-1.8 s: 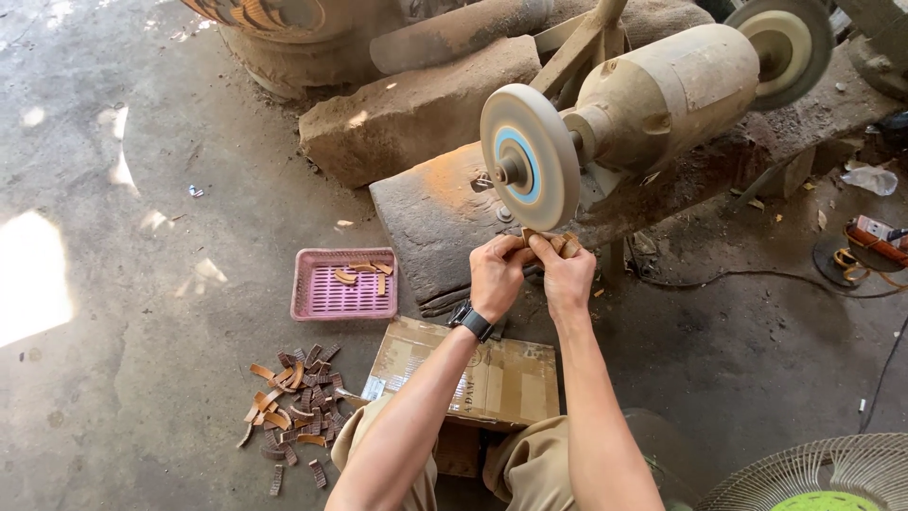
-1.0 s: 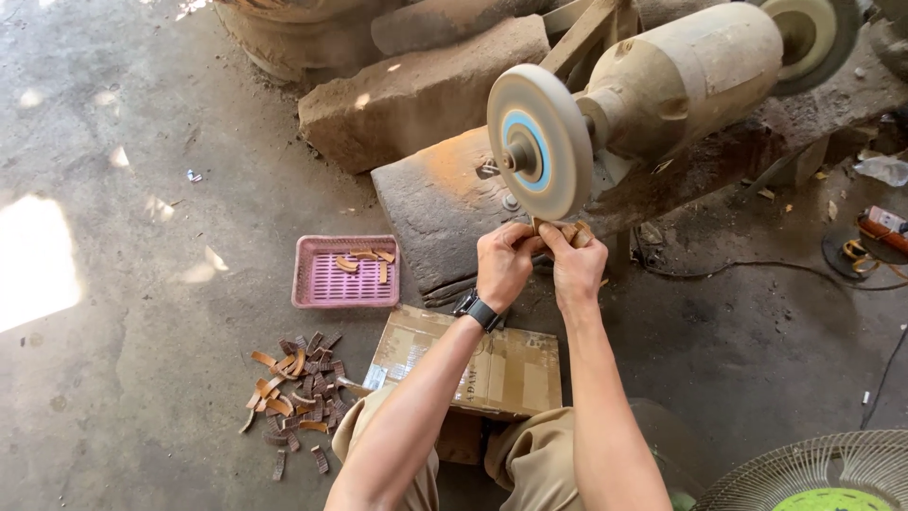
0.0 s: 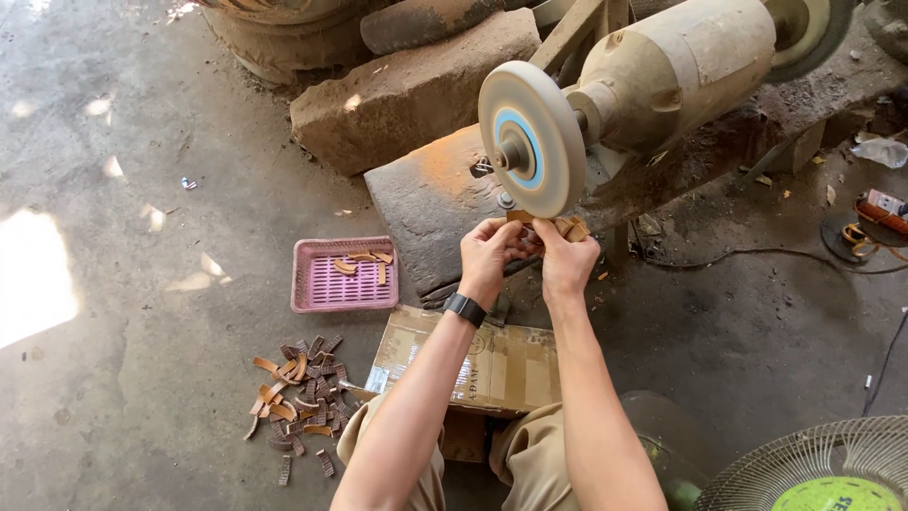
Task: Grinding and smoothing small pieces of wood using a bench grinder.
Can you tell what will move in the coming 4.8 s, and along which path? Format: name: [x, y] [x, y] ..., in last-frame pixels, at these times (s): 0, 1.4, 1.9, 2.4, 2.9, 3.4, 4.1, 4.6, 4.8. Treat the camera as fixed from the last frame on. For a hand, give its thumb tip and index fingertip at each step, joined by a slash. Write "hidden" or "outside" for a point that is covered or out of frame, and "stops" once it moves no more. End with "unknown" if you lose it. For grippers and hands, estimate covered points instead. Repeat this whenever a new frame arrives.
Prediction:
curved wood strip: [519, 217] [523, 224] [529, 221] [543, 226] [541, 221] [530, 234] [512, 220] [533, 227] [529, 224]
left hand: [515, 223]/[516, 224] [522, 235]/[516, 236] [525, 231]/[521, 233] [542, 234]/[534, 237] [537, 233]/[529, 236] [520, 232]/[524, 231] [501, 228]/[499, 232] [535, 230]/[530, 229] [524, 234]/[519, 233]
right hand: [538, 217]/[540, 216] [538, 232]/[536, 216] [539, 231]/[537, 217] [554, 230]/[552, 219] [550, 224]/[548, 217] [546, 243]/[551, 234] [525, 222]/[527, 224] [550, 230]/[547, 217] [542, 234]/[540, 219]

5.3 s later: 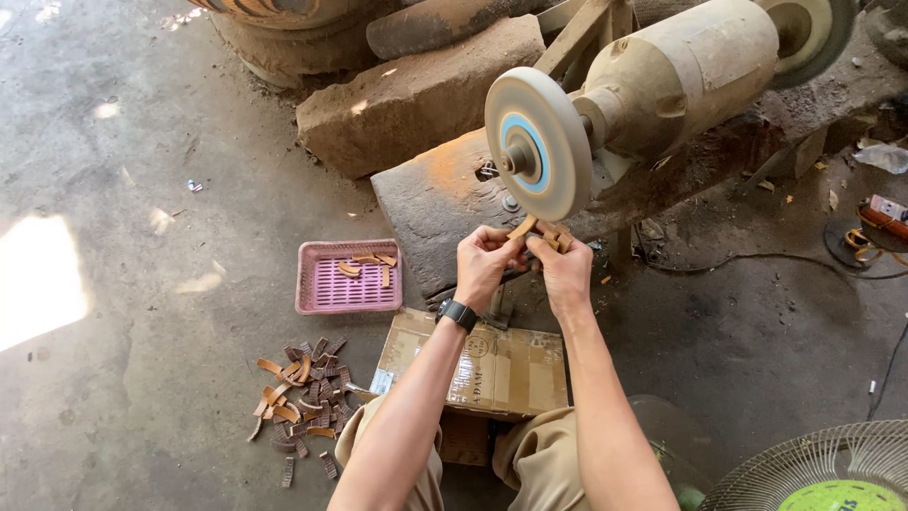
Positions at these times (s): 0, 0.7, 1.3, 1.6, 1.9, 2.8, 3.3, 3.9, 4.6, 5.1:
curved wood strip: [522, 227] [527, 234] [498, 254] [391, 266] [357, 301] hidden hidden hidden hidden hidden
small bunch of wood strips: [555, 236] [564, 240] [521, 245] [405, 266] [369, 311] hidden hidden hidden hidden hidden
left hand: [518, 236]/[512, 237] [522, 243]/[515, 245] [483, 268]/[477, 264] [362, 244]/[401, 242] [335, 271]/[367, 283] [318, 380]/[319, 379] [341, 393]/[342, 388] [338, 464]/[326, 460] [388, 488]/[371, 481] [346, 438]/[341, 446]
right hand: [534, 237]/[533, 228] [536, 240]/[534, 228] [495, 249]/[494, 251] [389, 289]/[384, 266] [365, 304]/[359, 302] [321, 399]/[317, 382] [355, 448]/[349, 427] [345, 436]/[342, 416] [331, 428]/[325, 407] [329, 444]/[326, 422]

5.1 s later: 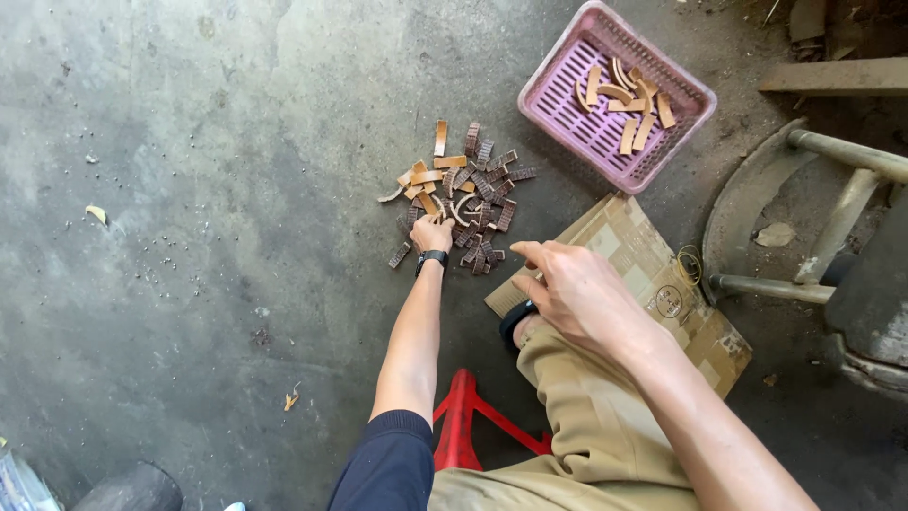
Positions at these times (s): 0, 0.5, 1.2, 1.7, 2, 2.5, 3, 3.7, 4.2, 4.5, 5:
handful of curved wood strips: [436, 220] [436, 226] [409, 237] [418, 204] [403, 209] [553, 201] outside outside outside outside outside
left hand: [450, 220]/[439, 222] [446, 225]/[437, 222] [406, 227]/[409, 225] [419, 207]/[414, 198] [410, 211]/[402, 202] [605, 204]/[609, 185] outside outside outside outside outside
right hand: [517, 277]/[517, 245] [516, 267]/[515, 236] [509, 281]/[508, 249] [514, 284]/[513, 250] [530, 267]/[531, 232] [596, 265]/[585, 225] outside outside outside outside outside

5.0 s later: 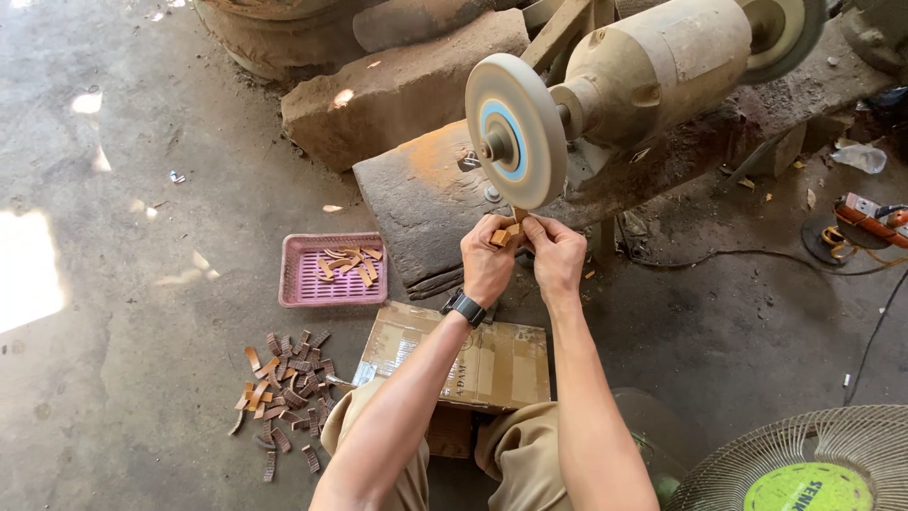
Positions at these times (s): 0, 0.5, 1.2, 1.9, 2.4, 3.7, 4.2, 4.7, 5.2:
handful of curved wood strips: [502, 236] [502, 237] [503, 237] [506, 237] [510, 237] [511, 237] [497, 241] [493, 240] [477, 228]
curved wood strip: [519, 216] [519, 215] [520, 216] [524, 215] [528, 217] [530, 220] [514, 220] [530, 231] [513, 215]
left hand: [523, 232]/[513, 224] [518, 232]/[512, 224] [518, 233]/[514, 224] [526, 231]/[518, 223] [526, 231]/[522, 224] [530, 233]/[524, 226] [511, 236]/[507, 227] [515, 244]/[514, 240] [503, 221]/[503, 223]

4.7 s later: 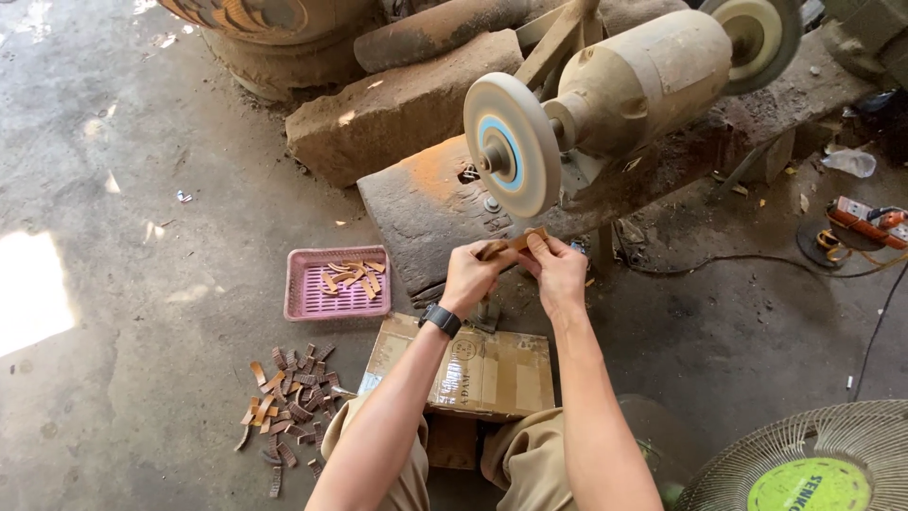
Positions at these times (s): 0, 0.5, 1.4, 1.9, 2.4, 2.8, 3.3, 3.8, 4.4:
handful of curved wood strips: [491, 250] [476, 238] [469, 249] [489, 237] [486, 236] [482, 245] [482, 251] [487, 252] [492, 240]
curved wood strip: [528, 240] [510, 225] [499, 236] [522, 230] [517, 230] [516, 235] [514, 236] [532, 243] [534, 231]
left hand: [512, 253]/[512, 250] [500, 230]/[500, 233] [495, 245]/[490, 236] [519, 235]/[509, 243] [519, 233]/[509, 244] [511, 244]/[505, 249] [506, 251]/[499, 254] [511, 252]/[508, 241] [520, 235]/[516, 240]
right hand: [535, 234]/[528, 230] [524, 228]/[521, 223] [515, 233]/[509, 232] [538, 232]/[530, 218] [533, 231]/[529, 212] [527, 240]/[522, 224] [524, 246]/[520, 230] [536, 240]/[531, 231] [546, 240]/[545, 233]

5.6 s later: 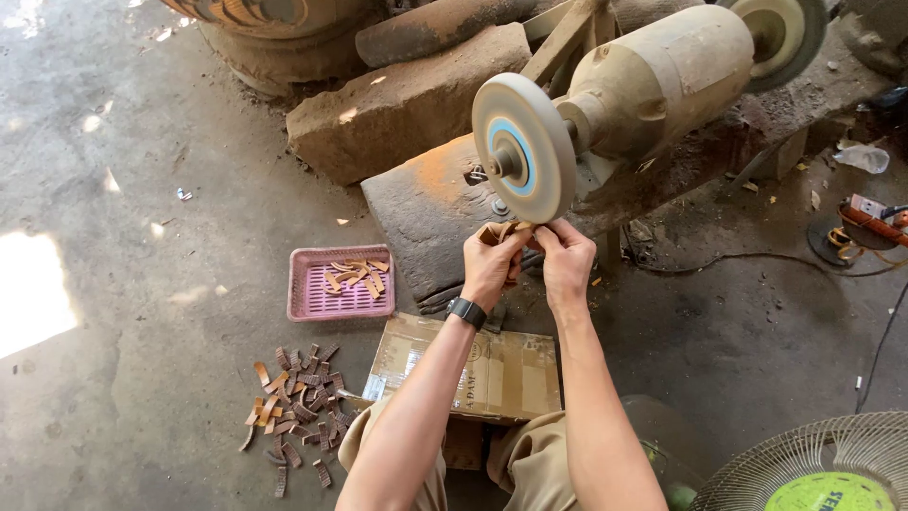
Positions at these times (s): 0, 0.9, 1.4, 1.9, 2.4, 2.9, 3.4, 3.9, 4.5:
handful of curved wood strips: [494, 233] [491, 243] [492, 249] [494, 242] [495, 251] [497, 251] [504, 250] [501, 240] [496, 240]
curved wood strip: [525, 227] [526, 232] [527, 234] [528, 229] [562, 232] hidden hidden hidden hidden
curved wood strip: hidden hidden hidden hidden hidden [552, 242] [531, 237] [523, 224] [517, 223]
left hand: [525, 228]/[514, 241] [523, 240]/[513, 247] [519, 249]/[509, 252] [522, 242]/[512, 245] [522, 256]/[514, 258] [525, 249]/[538, 257] [534, 254]/[528, 247] [530, 237]/[521, 237] [521, 239]/[510, 238]
right hand: [539, 226]/[534, 214] [539, 237]/[535, 220] [539, 243]/[536, 226] [546, 237]/[542, 217] [556, 235]/[557, 230] [571, 227]/[562, 227] [536, 241]/[531, 233] [531, 225]/[525, 223] [523, 225]/[520, 222]

